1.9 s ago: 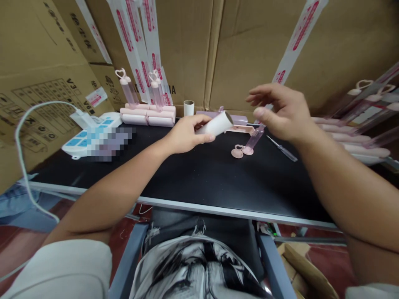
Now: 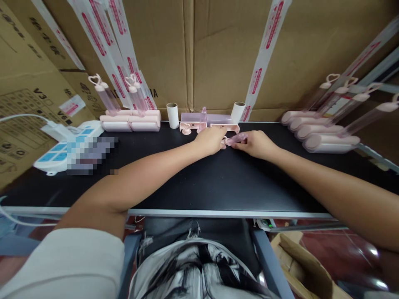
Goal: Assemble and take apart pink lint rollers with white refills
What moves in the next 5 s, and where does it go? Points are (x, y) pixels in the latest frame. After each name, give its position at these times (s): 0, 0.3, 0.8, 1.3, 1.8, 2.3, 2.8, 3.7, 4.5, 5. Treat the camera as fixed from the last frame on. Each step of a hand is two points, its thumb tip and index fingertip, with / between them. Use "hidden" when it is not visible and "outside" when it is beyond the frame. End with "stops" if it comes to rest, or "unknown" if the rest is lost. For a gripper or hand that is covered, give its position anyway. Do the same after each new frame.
translucent purple handle: (237, 140) (231, 153) (243, 122) (234, 123) (235, 123) (231, 123) (230, 124) (223, 117) (231, 121) (231, 121)
round pink end cap: (232, 150) (232, 150) (232, 150) (232, 150) (229, 136) stops
pink end cap with heart loop: (223, 144) (223, 140) hidden hidden hidden (217, 134) stops
left hand: (223, 146)/(223, 137) (223, 142)/(224, 134) (222, 134)/(224, 129) (222, 133)/(224, 125) (217, 139)/(222, 129) (189, 147)/(190, 142) (184, 138)/(186, 130) (185, 142)/(185, 139) (186, 142)/(185, 142) (181, 139)/(180, 139)
right hand: (232, 145)/(236, 146) (241, 148)/(226, 136) (237, 130)/(236, 124) (231, 128)/(237, 127) (231, 132)/(236, 129) (229, 130)/(233, 127) (231, 131)/(231, 127) (226, 126)/(223, 116) (227, 130)/(234, 118) (227, 129)/(235, 125)

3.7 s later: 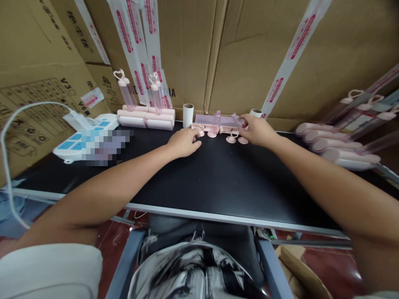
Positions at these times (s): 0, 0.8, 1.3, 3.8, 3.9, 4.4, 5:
translucent purple handle: (239, 122) (248, 127) (248, 127) (254, 126) stops
pink roller frame: (353, 155) (353, 155) (353, 155) (316, 153) (289, 145) (227, 129) (253, 112)
translucent purple roller cover: (349, 164) (349, 164) (349, 164) (313, 166) (285, 157) (215, 135) (200, 133)
translucent purple handle: (382, 142) (382, 142) (382, 142) (334, 132) (310, 125) (252, 122) (283, 109)
pink heart loop cap: hidden hidden hidden (384, 91) (362, 85) (282, 111) (322, 103)
left hand: (199, 143)/(199, 140) (199, 143)/(198, 143) (194, 140)/(192, 139) (209, 154)/(206, 149) (216, 159)/(213, 148) (219, 130)/(210, 126) (206, 130)/(198, 116)
right hand: (240, 131)/(238, 121) (241, 135)/(249, 124) (241, 134)/(250, 131) (335, 112)/(339, 110) (314, 105)/(323, 103) (248, 122)/(247, 122) (285, 100)/(279, 111)

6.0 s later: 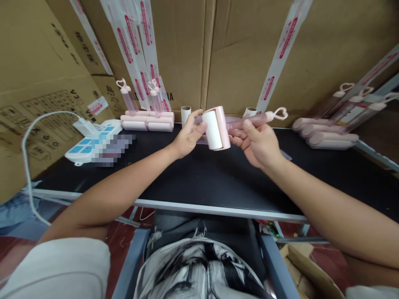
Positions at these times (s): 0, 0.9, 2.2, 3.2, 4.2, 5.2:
pink roller frame: (223, 127) (193, 126) (214, 143) (224, 155) (237, 145) (210, 127)
white refill roll: (213, 130) (185, 121) (206, 144) (217, 154) (222, 143) (192, 105)
translucent purple handle: (247, 121) (215, 131) hidden hidden hidden (214, 148)
pink heart loop cap: (277, 115) (239, 136) (226, 158) stops
left hand: (208, 124)/(206, 113) (199, 123)/(189, 109) (206, 156)/(224, 132) (208, 157)/(228, 148) (220, 157)/(224, 134) (199, 114)/(190, 105)
right hand: (242, 120)/(241, 123) (230, 135)/(230, 128) (222, 158)/(223, 140) (223, 163)/(233, 160) (225, 152)/(243, 143) (212, 153)/(218, 117)

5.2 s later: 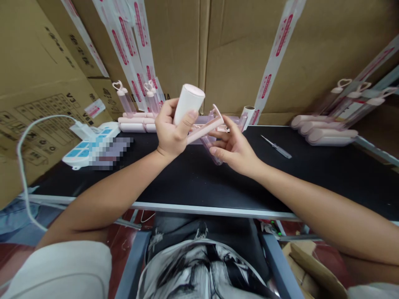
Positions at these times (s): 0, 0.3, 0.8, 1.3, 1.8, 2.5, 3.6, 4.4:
pink roller frame: (206, 128) (206, 126) (226, 126) (241, 152) (248, 167) stops
white refill roll: (188, 105) (180, 104) (187, 114) (193, 117) (200, 130) (209, 138) (209, 138) (205, 149)
translucent purple handle: (211, 149) (214, 141) (234, 133) (255, 148) (256, 152) stops
round pink end cap: (194, 89) (182, 81) (183, 100) (183, 114) (183, 125) (188, 131) (188, 131) (187, 145)
round pink end cap: hidden hidden hidden hidden hidden (230, 144) (231, 143) (224, 150)
left hand: (195, 114)/(186, 105) (182, 99)/(181, 105) (185, 117)/(184, 113) (186, 117)/(173, 106) (199, 139)/(185, 117) (203, 147)/(189, 123) (204, 148)/(191, 125) (199, 157)/(189, 141)
right hand: (210, 154)/(215, 117) (213, 150)/(214, 136) (235, 142)/(237, 133) (257, 157)/(258, 147) unknown

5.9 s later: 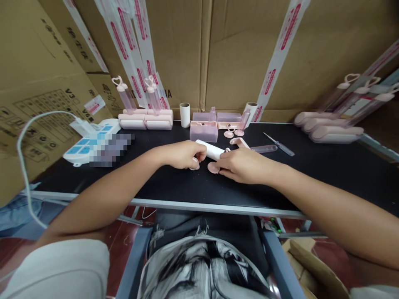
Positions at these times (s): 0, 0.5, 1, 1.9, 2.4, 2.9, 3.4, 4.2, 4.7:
pink roller frame: (240, 144) (248, 156) (247, 154) (248, 153) (251, 151) (260, 129) (217, 140) (217, 138) (216, 145)
white refill roll: (211, 150) (213, 149) (212, 145) (181, 124) stops
translucent purple handle: (264, 149) hidden hidden hidden hidden hidden hidden (230, 145) (229, 154)
left hand: (195, 168)/(199, 163) (201, 152)/(202, 146) (201, 151)/(208, 142) (184, 130)/(178, 117) (203, 176)/(200, 161) (229, 144)/(221, 143) (229, 129)/(237, 134) (227, 139)/(237, 140) (225, 154)/(233, 154)
right hand: (219, 169)/(219, 172) (237, 144)/(243, 140) (241, 148)/(242, 142) (243, 150)/(242, 144) (243, 143)/(241, 141) (256, 119)/(251, 108) (250, 132)/(239, 119) (227, 152)/(229, 151) (230, 164)/(237, 157)

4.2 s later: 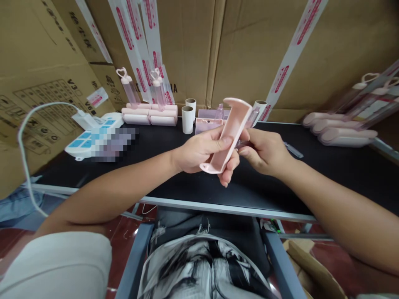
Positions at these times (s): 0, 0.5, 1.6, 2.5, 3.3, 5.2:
pink roller frame: (228, 136) (231, 143) (217, 144) (212, 142) stops
translucent purple handle: (241, 144) (240, 153) (234, 154) (216, 156) (226, 130) (205, 133)
round pink end cap: (203, 165) (203, 165) (203, 165) (205, 153) hidden (204, 147)
left hand: (244, 137)/(250, 139) (242, 154)/(245, 154) (210, 142)/(207, 138) (203, 156)/(200, 155) (225, 137)/(228, 126) (202, 151)/(196, 133)
right hand: (239, 151)/(238, 150) (243, 164)/(247, 157) (234, 160)/(241, 157) (219, 152)/(219, 154) (212, 146)/(218, 136) (272, 109)/(276, 106)

